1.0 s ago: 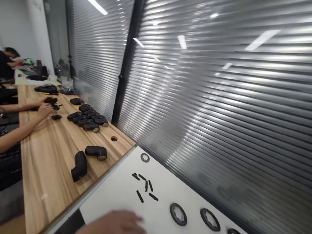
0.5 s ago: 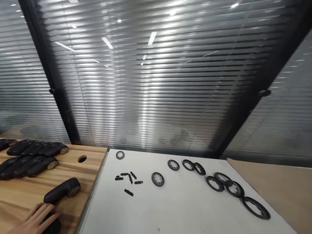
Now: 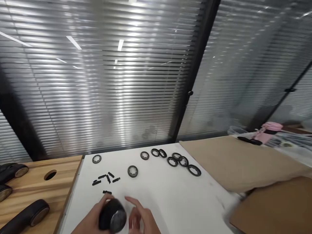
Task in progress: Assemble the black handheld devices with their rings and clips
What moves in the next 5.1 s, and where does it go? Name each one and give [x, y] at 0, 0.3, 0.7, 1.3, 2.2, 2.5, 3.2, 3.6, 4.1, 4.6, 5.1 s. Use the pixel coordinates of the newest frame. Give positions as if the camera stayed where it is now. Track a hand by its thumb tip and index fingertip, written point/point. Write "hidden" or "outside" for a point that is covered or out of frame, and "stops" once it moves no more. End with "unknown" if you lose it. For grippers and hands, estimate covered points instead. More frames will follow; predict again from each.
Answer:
black handheld device body: [110, 215] [146, 169] [147, 166] [152, 168] [154, 160] [155, 157] [147, 169] [150, 169] [149, 168] [152, 170] [150, 169]
round black cap with metal mesh: [117, 221] [148, 157] [152, 155] hidden hidden hidden [154, 158] [155, 157] [156, 156] hidden hidden
left hand: [113, 229]/[118, 202] [150, 166]/[146, 160] [144, 156]/[145, 154] [153, 160]/[150, 156] unknown
right hand: [123, 230]/[122, 199] [150, 154]/[146, 159] [155, 153]/[149, 153] [160, 155]/[156, 160] unknown

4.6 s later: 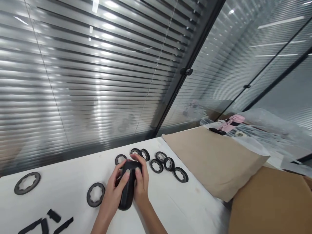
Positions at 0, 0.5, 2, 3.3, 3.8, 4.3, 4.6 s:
black handheld device body: [127, 185] [124, 183] [121, 182] [119, 163] [114, 206] outside outside
round black cap with metal mesh: hidden hidden [132, 164] hidden [124, 184] outside outside
left hand: [127, 170]/[126, 161] [121, 166]/[121, 160] [118, 164]/[120, 161] [112, 161]/[119, 168] [107, 204]/[118, 176] unknown
right hand: [138, 168]/[134, 155] [135, 168]/[131, 157] [131, 168]/[130, 155] unknown

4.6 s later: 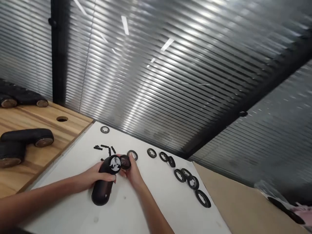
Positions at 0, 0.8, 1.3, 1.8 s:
black handheld device body: [105, 180] [103, 165] [104, 170] [105, 173]
left hand: [113, 179]/[115, 172] [109, 155]/[111, 162] [112, 163]/[113, 162] [114, 168]/[115, 165]

